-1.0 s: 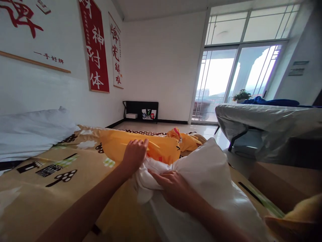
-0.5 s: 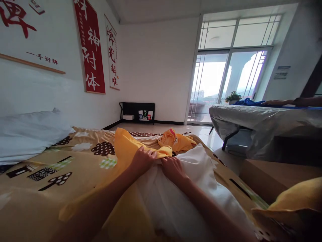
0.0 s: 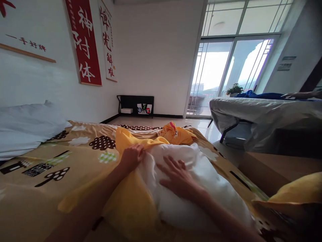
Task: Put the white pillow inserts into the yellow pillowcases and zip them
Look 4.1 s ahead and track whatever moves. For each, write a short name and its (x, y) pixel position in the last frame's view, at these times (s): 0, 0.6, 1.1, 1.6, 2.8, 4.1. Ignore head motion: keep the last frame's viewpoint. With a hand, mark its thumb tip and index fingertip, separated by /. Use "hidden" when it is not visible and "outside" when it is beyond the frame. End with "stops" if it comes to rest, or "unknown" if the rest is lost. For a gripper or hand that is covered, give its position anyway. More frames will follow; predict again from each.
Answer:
yellow pillowcase with rabbit print: (128, 185) (127, 183) (128, 183) (104, 188) (97, 182) (97, 166)
white pillow insert: (189, 185) (185, 185) (179, 176) (151, 172) (155, 170) (154, 179)
left hand: (144, 152)/(143, 152) (121, 161)/(120, 167) (108, 147)/(108, 152) (95, 161)/(99, 157) (145, 182)/(140, 186) (128, 148)/(131, 143)
right hand: (163, 176)/(160, 160) (173, 180)/(166, 163) (205, 169)/(203, 172) (171, 172)/(169, 169) (148, 194)/(146, 196) (146, 163)/(146, 162)

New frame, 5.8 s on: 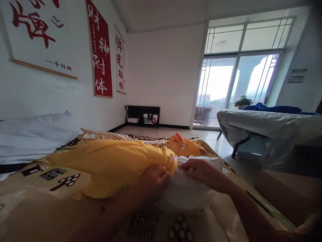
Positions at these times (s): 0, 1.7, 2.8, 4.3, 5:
yellow pillowcase with rabbit print: (118, 163) (134, 159) (139, 155) (158, 163) (158, 167)
white pillow insert: (189, 185) (176, 191) (173, 193) (176, 211) (179, 208)
right hand: (181, 169)/(176, 163) (173, 150)/(177, 152) (177, 152)/(177, 158) (151, 197)/(145, 188) (201, 209)/(190, 189)

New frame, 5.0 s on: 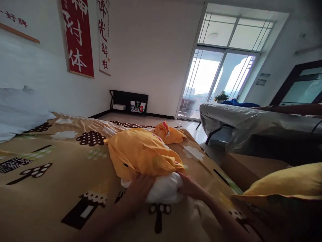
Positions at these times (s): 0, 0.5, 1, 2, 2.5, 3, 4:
yellow pillowcase with rabbit print: (143, 153) (139, 157) (138, 155) (137, 180) (143, 165) (147, 153) (140, 143)
white pillow insert: (161, 188) (141, 205) (143, 176) stops
left hand: (148, 194)/(155, 179) (110, 219)/(123, 192) (130, 174)/(133, 174) (73, 232)/(77, 237) unknown
right hand: (180, 187)/(172, 172) (173, 201)/(161, 189) unknown

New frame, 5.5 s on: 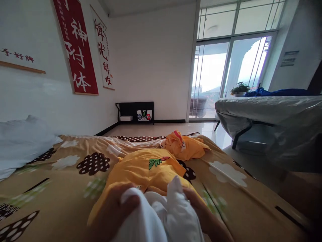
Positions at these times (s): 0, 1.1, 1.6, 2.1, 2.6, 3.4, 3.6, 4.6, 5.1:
yellow pillowcase with rabbit print: (146, 171) hidden (144, 176) (140, 177) (146, 178) (145, 172) (146, 175) (139, 164) (151, 172)
white pillow insert: (158, 215) hidden (155, 234) (151, 236) (147, 237) (146, 231) outside (167, 206) (151, 233)

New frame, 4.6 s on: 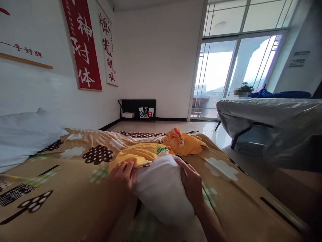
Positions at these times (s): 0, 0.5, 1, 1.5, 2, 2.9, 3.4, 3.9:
yellow pillowcase with rabbit print: (141, 155) (151, 162) (149, 165) (149, 159) (150, 167) (145, 167) (142, 170) (141, 161)
white pillow insert: (164, 188) (149, 205) (169, 212) (157, 199) (149, 210) (168, 192) (177, 184) (245, 213)
left hand: (133, 166)/(135, 165) (136, 168)/(138, 171) (154, 191)/(156, 198) (138, 172)/(139, 171) (127, 190)/(141, 178) (142, 172)/(144, 175) (150, 196)/(156, 193) unknown
right hand: (183, 167)/(176, 159) (150, 196)/(141, 188) (171, 183)/(165, 183) (160, 187)/(162, 172) (150, 208)/(144, 201) unknown

